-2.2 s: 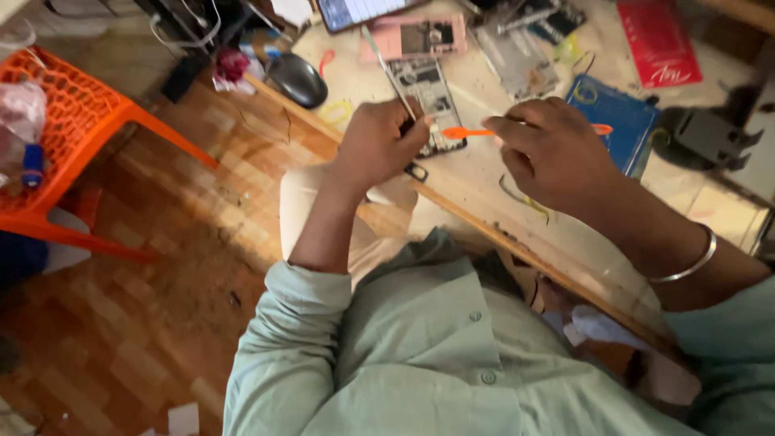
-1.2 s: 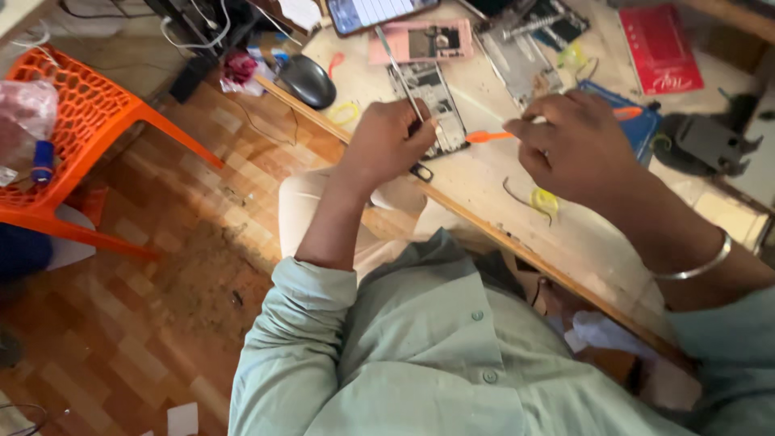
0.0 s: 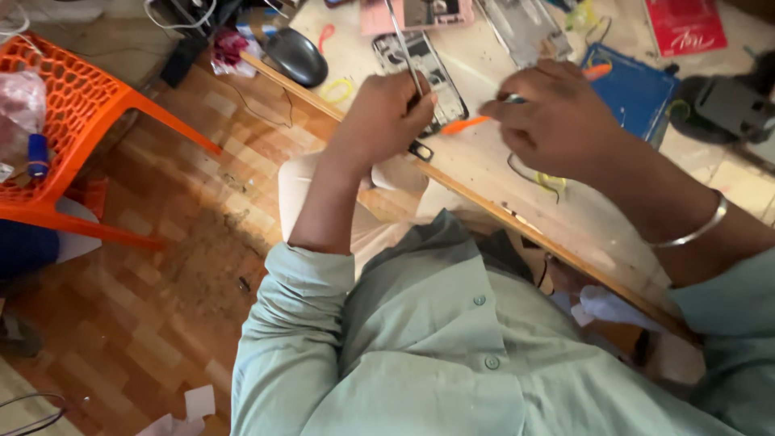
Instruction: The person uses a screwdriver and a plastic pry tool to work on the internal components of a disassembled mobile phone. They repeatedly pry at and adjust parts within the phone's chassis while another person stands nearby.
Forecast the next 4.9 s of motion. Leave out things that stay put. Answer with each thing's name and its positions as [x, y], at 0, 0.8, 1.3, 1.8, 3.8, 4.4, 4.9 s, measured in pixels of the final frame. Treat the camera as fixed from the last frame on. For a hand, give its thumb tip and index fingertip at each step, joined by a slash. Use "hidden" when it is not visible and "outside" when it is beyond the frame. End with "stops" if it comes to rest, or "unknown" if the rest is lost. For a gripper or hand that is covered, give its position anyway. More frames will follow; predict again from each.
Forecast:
orange and blue toothbrush: [527, 99] [523, 99] [488, 105] [472, 111] [494, 109] [523, 95] [544, 86]
flat metal pry tool: [404, 48] [384, 48] [372, 48] [371, 46] hidden [407, 42] [413, 51]
open phone chassis with black rim: [420, 80] [401, 77] [408, 79] [407, 80] hidden [423, 82] [423, 83]
left hand: [435, 98]/[423, 102] [422, 106]/[406, 112] [419, 96]/[408, 101] [420, 96]/[406, 102] [471, 75]/[480, 60] [442, 93]/[431, 96] [443, 92]/[433, 92]
right hand: [504, 128]/[483, 115] [490, 132]/[469, 109] [477, 124]/[459, 112] [469, 134]/[450, 119] [486, 134]/[460, 130] [508, 122]/[471, 114] [509, 114]/[481, 113]

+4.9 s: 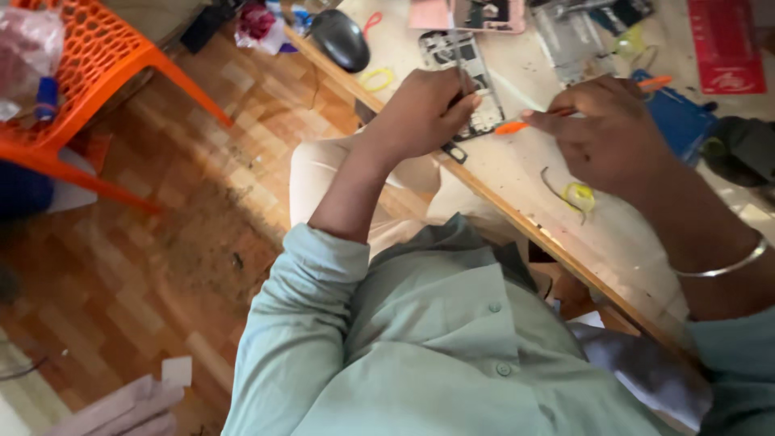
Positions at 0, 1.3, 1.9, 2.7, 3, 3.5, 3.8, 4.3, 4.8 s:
orange and blue toothbrush: [582, 105] [566, 110] [548, 114] [568, 122] [622, 125] [593, 132] [581, 137] [591, 127] [617, 113]
flat metal pry tool: [458, 51] [448, 55] [440, 44] [436, 67] [388, 47] [442, 56] [436, 60] [430, 52] [436, 51]
open phone chassis with black rim: [463, 85] [459, 86] [458, 84] [460, 84] [468, 85] [473, 99] [490, 108] stops
left hand: [481, 97]/[470, 95] [472, 100]/[460, 100] [467, 104]/[452, 106] [465, 103]/[454, 108] [447, 68]/[444, 76] [479, 92]/[467, 88] [469, 83]/[456, 89] stops
right hand: [542, 128]/[515, 122] [542, 137]/[510, 129] [523, 146]/[496, 135] [542, 147]/[516, 125] [570, 146]/[552, 126] [556, 148]/[536, 127] [550, 149]/[528, 131] [551, 138]/[529, 117] [571, 122]/[554, 97]

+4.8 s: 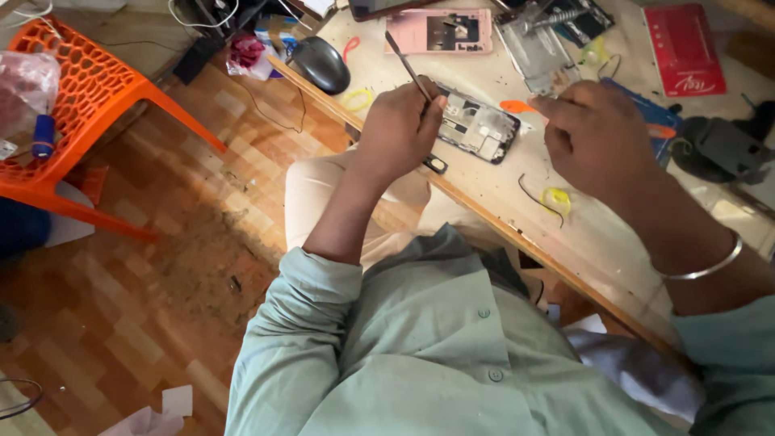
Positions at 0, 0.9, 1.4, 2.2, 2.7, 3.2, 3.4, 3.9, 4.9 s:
orange and blue toothbrush: [589, 119] [547, 122] [550, 120] [550, 120] [550, 120] [546, 122] [552, 127] [549, 116] [560, 115]
flat metal pry tool: [412, 70] [410, 93] [424, 100] [411, 109] [410, 97] [433, 80] [421, 102] [434, 101] [386, 106]
left hand: [443, 100]/[433, 106] [448, 109]/[440, 112] [454, 115]/[443, 119] [446, 120]/[438, 120] [448, 111]/[441, 115] [474, 94]/[468, 95] [466, 109]/[460, 113] [464, 116]/[461, 123] [436, 94]/[434, 89]
right hand: [547, 129]/[528, 107] [525, 129]/[523, 93] [607, 115]/outside [597, 119]/outside [513, 90]/[537, 30] [516, 134]/[510, 113] [525, 147]/[511, 128] [524, 139]/[510, 118] [524, 147]/[502, 129]

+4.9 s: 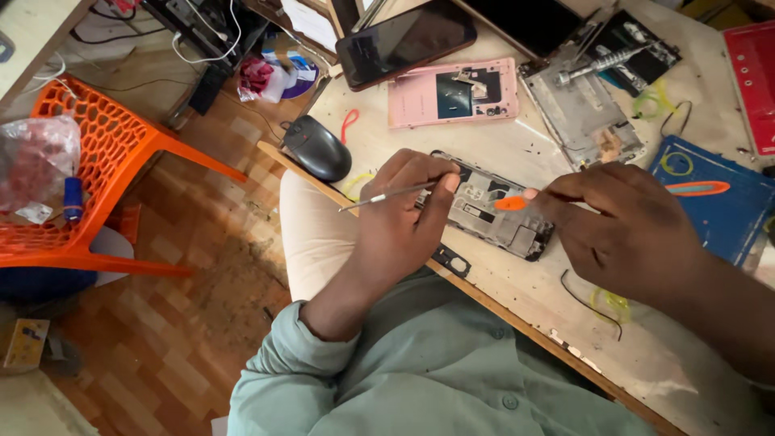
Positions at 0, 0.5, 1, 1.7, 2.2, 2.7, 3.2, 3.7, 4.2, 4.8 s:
orange and blue toothbrush: [612, 195] [597, 205] [629, 192] [561, 139] [561, 146] [541, 144] [556, 151] [553, 143] [546, 155] [552, 154]
flat metal pry tool: [394, 194] [396, 185] [428, 172] [425, 167] [414, 162] [404, 154] [391, 169] [403, 154] [200, 72] [410, 140]
open phone chassis with black rim: [490, 207] [486, 200] [498, 191] [499, 189] [490, 188] [488, 187] [468, 164] [466, 168] stops
left hand: [452, 175]/[450, 169] [454, 181]/[451, 173] [468, 186]/[462, 180] [468, 183]/[465, 174] [456, 182]/[457, 173] [451, 178]/[448, 176] [427, 158]/[424, 152] [438, 160]/[431, 160] [282, 69]/[296, 72] [450, 165]/[441, 162]
right hand: [564, 219]/[536, 202] [539, 230]/[519, 217] [561, 203]/[547, 185] [535, 177]/[501, 170] [533, 186]/[495, 176] [528, 167]/[508, 168] [524, 166]/[490, 163] [536, 164]/[493, 156] [527, 171]/[490, 161] [528, 169]/[492, 159]

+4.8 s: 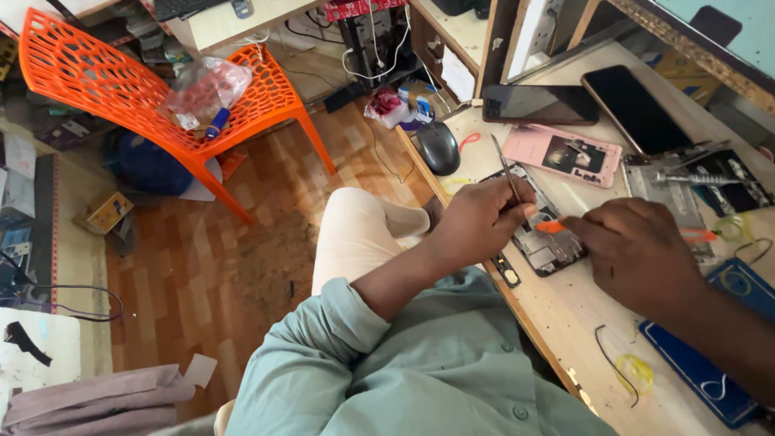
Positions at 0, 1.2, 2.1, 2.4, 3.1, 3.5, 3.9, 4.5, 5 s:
orange and blue toothbrush: [626, 231] [607, 212] [607, 211] [610, 210] [602, 220] [609, 213] [624, 203] [626, 204] [608, 221]
flat metal pry tool: [509, 176] [502, 165] [501, 166] [497, 166] stops
left hand: [532, 209]/[525, 204] [527, 206]/[519, 200] [525, 212]/[516, 200] [523, 212]/[513, 204] [522, 214]/[513, 208] [524, 212]/[515, 206] [525, 211]/[515, 206] [523, 212]/[513, 208] [516, 204]/[509, 194]
right hand: [596, 246]/[568, 223] [593, 246]/[561, 227] [593, 247]/[561, 229] [599, 247]/[559, 228] [590, 255]/[550, 234] [587, 248]/[554, 226] [597, 239]/[565, 215] [605, 235]/[573, 221] [600, 250]/[557, 232]

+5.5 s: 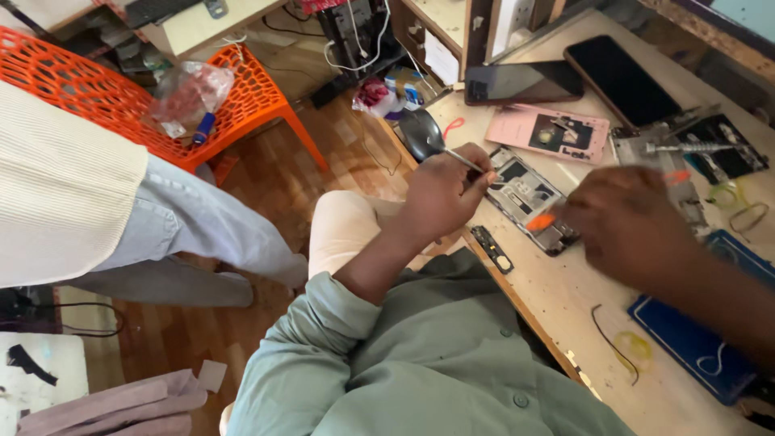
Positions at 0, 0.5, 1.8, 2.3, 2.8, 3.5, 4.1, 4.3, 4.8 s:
orange and blue toothbrush: [608, 200] [624, 183] [604, 284] stops
flat metal pry tool: [465, 161] [452, 154] [548, 184] stops
black computer mouse: [420, 134] [420, 134] [420, 134] [427, 126] [445, 139] [440, 139] stops
left hand: [494, 176]/[484, 172] [488, 173]/[479, 169] [468, 140]/[436, 105] [455, 136]/[433, 107] [469, 148]/[454, 122] [463, 149]/[449, 117] stops
right hand: [600, 236]/[561, 214] [600, 221]/[566, 202] [554, 225]/[568, 193] [553, 226]/[568, 196] stops

